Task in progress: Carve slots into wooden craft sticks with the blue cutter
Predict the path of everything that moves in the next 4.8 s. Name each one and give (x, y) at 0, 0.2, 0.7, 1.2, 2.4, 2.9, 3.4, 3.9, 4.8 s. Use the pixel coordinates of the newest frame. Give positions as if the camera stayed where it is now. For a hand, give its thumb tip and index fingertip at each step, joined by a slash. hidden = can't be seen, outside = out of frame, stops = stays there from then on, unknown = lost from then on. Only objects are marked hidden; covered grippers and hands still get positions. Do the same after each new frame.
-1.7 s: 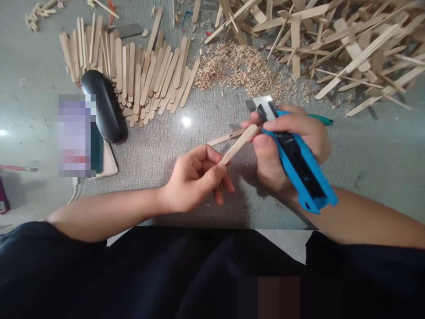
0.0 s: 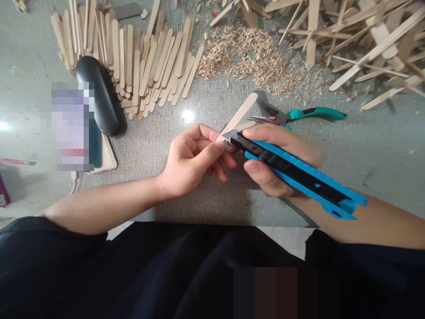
blue utility knife: (292, 174) (296, 174) (286, 179) (287, 182) hidden hidden hidden (294, 172) (300, 182)
wooden craft stick: (234, 121) (234, 122) (230, 124) (232, 122) (233, 128) (237, 132) (234, 124) (225, 116) (228, 121)
left hand: (240, 137)/(214, 145) (239, 136)/(214, 145) (236, 135)/(221, 133) (240, 137)/(217, 141) (239, 142)/(211, 148) (258, 152)/(210, 151) (241, 141)/(215, 147) (237, 135)/(211, 147) (244, 139)/(212, 147)
right hand: (238, 166)/(237, 135) (241, 163)/(246, 128) (236, 167)/(250, 138) (239, 163)/(245, 137) unknown

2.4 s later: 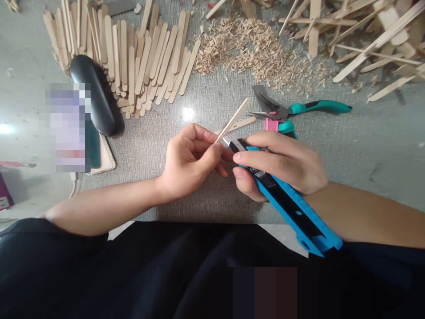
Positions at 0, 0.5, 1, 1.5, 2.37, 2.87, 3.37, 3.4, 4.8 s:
blue utility knife: hidden hidden hidden (295, 169) (301, 179) (309, 166) (322, 153) (321, 152) hidden
wooden craft stick: (230, 124) (235, 128) (231, 120) (222, 112) (225, 117) (224, 115) stops
left hand: (237, 139)/(209, 146) (256, 149)/(208, 149) (239, 138)/(213, 145) (235, 132)/(209, 144) (242, 136)/(209, 145) (236, 132)/(205, 142) (229, 130)/(204, 138) (229, 130)/(204, 139) (230, 134)/(207, 140)

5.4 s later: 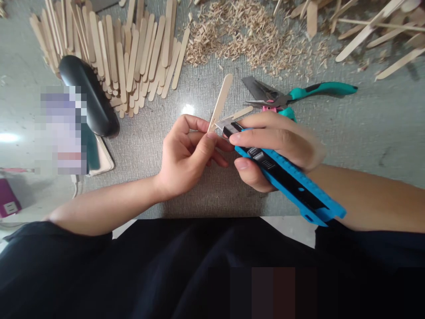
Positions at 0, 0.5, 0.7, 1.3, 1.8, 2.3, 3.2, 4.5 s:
blue utility knife: (282, 173) (275, 191) (283, 193) (300, 173) (296, 157) (292, 166) (275, 175) (300, 164)
wooden craft stick: (218, 107) (222, 117) (223, 120) (220, 112) (223, 111) (217, 107) (219, 108) (226, 106)
left hand: (222, 125)/(207, 135) (227, 136)/(207, 142) (228, 141)/(208, 145) (230, 132)/(205, 138) (235, 127)/(204, 137) (229, 125)/(200, 133) (227, 125)/(201, 135) (229, 124)/(203, 134)
right hand: (232, 162)/(225, 141) (230, 167)/(225, 160) (232, 169)/(227, 163) (235, 160)/(233, 153) (243, 153)/(234, 138) (232, 159)/(227, 143) (229, 160)/(222, 146) (238, 155)/(236, 142)

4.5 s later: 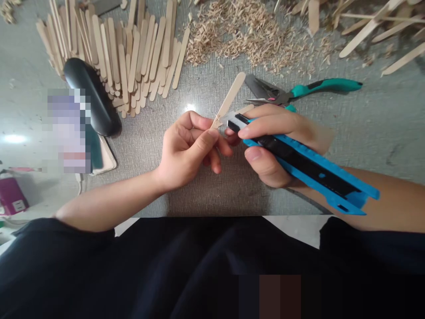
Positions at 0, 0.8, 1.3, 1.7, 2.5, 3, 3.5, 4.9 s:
blue utility knife: (300, 161) (291, 163) (286, 163) (295, 161) (283, 177) (278, 179) hidden (283, 181)
wooden craft stick: (226, 105) (221, 102) (219, 105) (222, 105) (222, 105) (221, 107) (220, 111) (220, 106)
left hand: (229, 122)/(204, 133) (225, 118)/(206, 129) (228, 122)/(205, 135) (225, 122)/(205, 133) (225, 122)/(203, 136) (231, 129)/(208, 137) (232, 134)/(210, 140) (236, 130)/(207, 138)
right hand: (239, 153)/(236, 140) (237, 152)/(239, 120) (231, 156)/(226, 141) (237, 151)/(234, 136) (230, 163)/(228, 154) (228, 161)/(225, 153) unknown

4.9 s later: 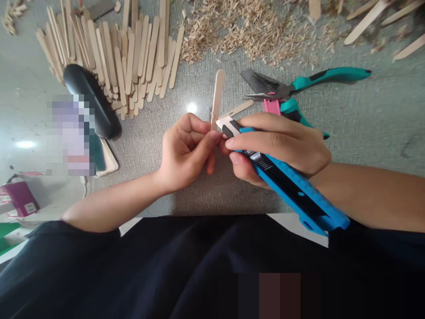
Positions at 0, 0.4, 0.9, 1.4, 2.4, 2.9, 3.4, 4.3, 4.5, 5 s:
blue utility knife: (283, 178) (305, 153) (278, 169) (279, 173) (292, 178) (301, 160) (290, 166) (304, 144) (307, 142) (301, 158)
left hand: (232, 128)/(205, 137) (233, 123)/(206, 133) (226, 122)/(204, 134) (226, 124)/(204, 134) (236, 133)/(210, 138) (227, 125)/(209, 135) (222, 124)/(201, 133) (231, 124)/(205, 133) (227, 122)/(204, 130) (225, 121)/(204, 130)
right hand: (228, 150)/(226, 147) (237, 142)/(229, 136) (227, 152)/(223, 147) (224, 157)/(225, 147) (230, 152)/(227, 148) (238, 146)/(230, 147) (233, 150)/(231, 146) (241, 136)/(228, 128) (243, 135)/(238, 124) (236, 144)/(229, 144)

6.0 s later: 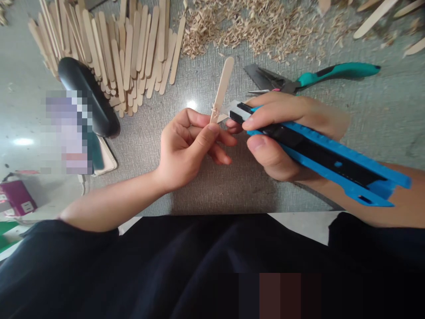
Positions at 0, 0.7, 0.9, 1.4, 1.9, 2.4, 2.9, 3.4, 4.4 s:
blue utility knife: (315, 152) (307, 165) (314, 158) (314, 151) (304, 149) (304, 150) (295, 164) (281, 168) (277, 178)
wooden craft stick: (220, 94) (219, 98) (218, 97) (219, 93) (225, 99) (223, 98) (222, 97) (222, 97) (221, 106)
left hand: (231, 120)/(205, 127) (232, 122)/(208, 131) (231, 122)/(207, 131) (227, 119)/(206, 127) (230, 121)/(206, 130) (226, 116)/(204, 128) (226, 116)/(207, 129) (230, 116)/(207, 128) (231, 126)/(211, 133)
right hand: (241, 139)/(236, 133) (235, 149)/(229, 147) (238, 146)/(233, 145) (240, 143)/(234, 131) (241, 142)/(238, 126) (244, 134)/(237, 123) (237, 151)/(235, 137) (229, 152)/(224, 143) (232, 151)/(226, 149)

